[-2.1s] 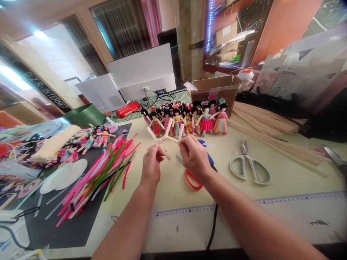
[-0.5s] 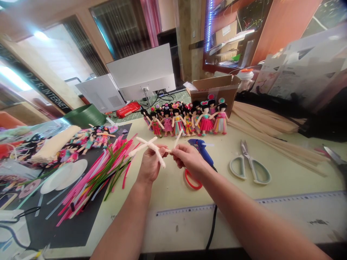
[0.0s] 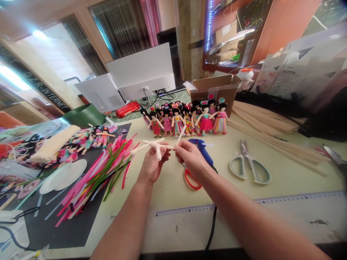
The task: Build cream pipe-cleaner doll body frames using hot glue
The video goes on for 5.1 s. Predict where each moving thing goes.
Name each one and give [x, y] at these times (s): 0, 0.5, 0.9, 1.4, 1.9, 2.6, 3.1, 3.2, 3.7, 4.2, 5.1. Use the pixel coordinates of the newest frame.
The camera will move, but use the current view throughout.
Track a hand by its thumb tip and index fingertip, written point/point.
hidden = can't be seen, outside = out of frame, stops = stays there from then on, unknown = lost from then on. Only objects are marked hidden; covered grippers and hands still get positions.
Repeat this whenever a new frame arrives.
cream pipe-cleaner doll body frame: [159, 146] [162, 144] [160, 147] [155, 146] [154, 147] [156, 149] [162, 138] [164, 137] [160, 147] [156, 147] [155, 147]
left hand: [165, 147]/[166, 146] [163, 145]/[167, 150] [166, 147]/[166, 153] [165, 146]/[164, 148] [166, 147]/[166, 147] [166, 148]/[167, 146] [154, 143]/[153, 146] [152, 143]/[154, 150] [166, 146]/[167, 155] [166, 147]/[164, 149] [167, 148]/[166, 148]
right hand: [175, 147]/[179, 153] [180, 144]/[180, 150] [171, 154]/[171, 160] [171, 152]/[174, 158] [171, 149]/[175, 154] [175, 146]/[179, 151] [184, 141]/[184, 146] [186, 140]/[185, 145] [173, 153]/[172, 159] [170, 151]/[173, 157] [173, 149]/[176, 154]

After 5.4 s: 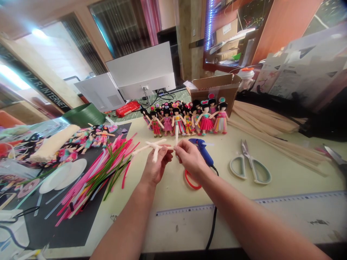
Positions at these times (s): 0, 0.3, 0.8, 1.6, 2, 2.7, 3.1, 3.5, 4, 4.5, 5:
cream pipe-cleaner doll body frame: [159, 147] [162, 146] [158, 148] [152, 147] [157, 147] [160, 147] [157, 145] [152, 146] [150, 149] stops
left hand: [167, 146]/[169, 147] [167, 146]/[172, 154] [167, 147]/[167, 152] [168, 150]/[167, 153] [169, 148]/[167, 149] [165, 145]/[173, 152] [168, 147]/[165, 154] [166, 146]/[165, 152] [169, 149]/[168, 151] [168, 147]/[169, 150] [168, 148]/[166, 149]
right hand: [175, 147]/[178, 152] [175, 150]/[177, 156] [172, 150]/[175, 156] [171, 149]/[175, 156] [175, 144]/[180, 151] [178, 146]/[180, 154] [170, 154]/[172, 162] [170, 152]/[174, 157] [170, 150]/[176, 156] [172, 148]/[177, 153] [173, 147]/[177, 154]

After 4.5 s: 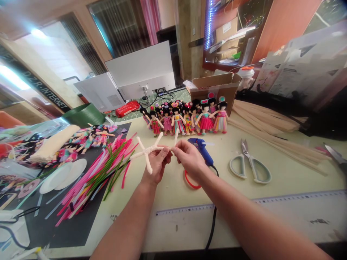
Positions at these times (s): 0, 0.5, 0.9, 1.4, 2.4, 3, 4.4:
cream pipe-cleaner doll body frame: [152, 149] [149, 149] [149, 150] [160, 140] [157, 147] [150, 145] [157, 144]
left hand: [167, 147]/[169, 150] [167, 148]/[166, 149] [168, 152]/[168, 150] [158, 147]/[156, 146] [165, 146]/[163, 152] [166, 148]/[165, 149] [162, 144]/[168, 153]
right hand: [171, 148]/[176, 152] [172, 146]/[176, 154] [171, 150]/[176, 155] [179, 140]/[183, 146] [172, 152]/[172, 158] [171, 148]/[176, 154] [178, 145]/[179, 153]

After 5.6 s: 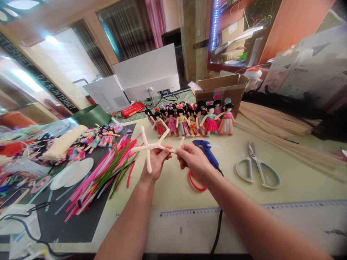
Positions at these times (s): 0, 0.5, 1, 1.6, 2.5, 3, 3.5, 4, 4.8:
cream pipe-cleaner doll body frame: [155, 146] [154, 146] [166, 137] [161, 147] [157, 146] [154, 145] [155, 143] [155, 141] [159, 139]
left hand: [170, 149]/[170, 148] [169, 149]/[169, 148] [193, 167]/[191, 176] [170, 147]/[169, 153] [171, 149]/[171, 149] [168, 150]/[169, 150] [167, 152]/[169, 153] [168, 153]/[170, 153] [172, 149]/[169, 153]
right hand: [176, 150]/[180, 156] [174, 151]/[179, 158] [191, 140]/[193, 146] [179, 153]/[178, 159] [177, 149]/[180, 155] [174, 153]/[178, 157] [172, 156]/[173, 160] [170, 158]/[172, 163] [172, 152]/[176, 159]

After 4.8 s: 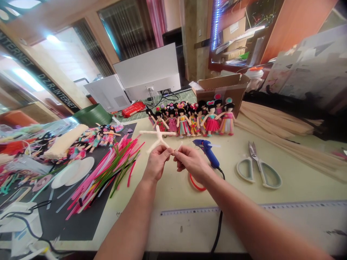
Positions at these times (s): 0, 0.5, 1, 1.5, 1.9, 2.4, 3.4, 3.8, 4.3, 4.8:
cream pipe-cleaner doll body frame: [160, 138] [161, 135] [162, 135] [163, 137] [159, 139] [158, 141] [163, 141] [158, 146] [158, 144] [158, 142]

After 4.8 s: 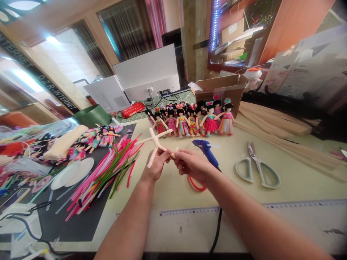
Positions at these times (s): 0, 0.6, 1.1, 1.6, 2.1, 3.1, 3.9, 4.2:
cream pipe-cleaner doll body frame: [157, 142] [165, 133] [158, 146] [157, 147] [157, 147] [165, 144] [158, 148] [158, 148]
left hand: [172, 150]/[170, 154] [179, 150]/[178, 160] [173, 147]/[172, 153] [174, 148]/[173, 153] [175, 150]/[176, 153] [180, 153]/[184, 161] [173, 147]/[171, 149] [172, 148]/[172, 149]
right hand: [173, 154]/[175, 158] [182, 145]/[186, 150] [178, 151]/[179, 157] [177, 149]/[180, 153] [176, 153]/[179, 156] [184, 144]/[186, 149] [178, 148]/[181, 155] [177, 147]/[181, 153]

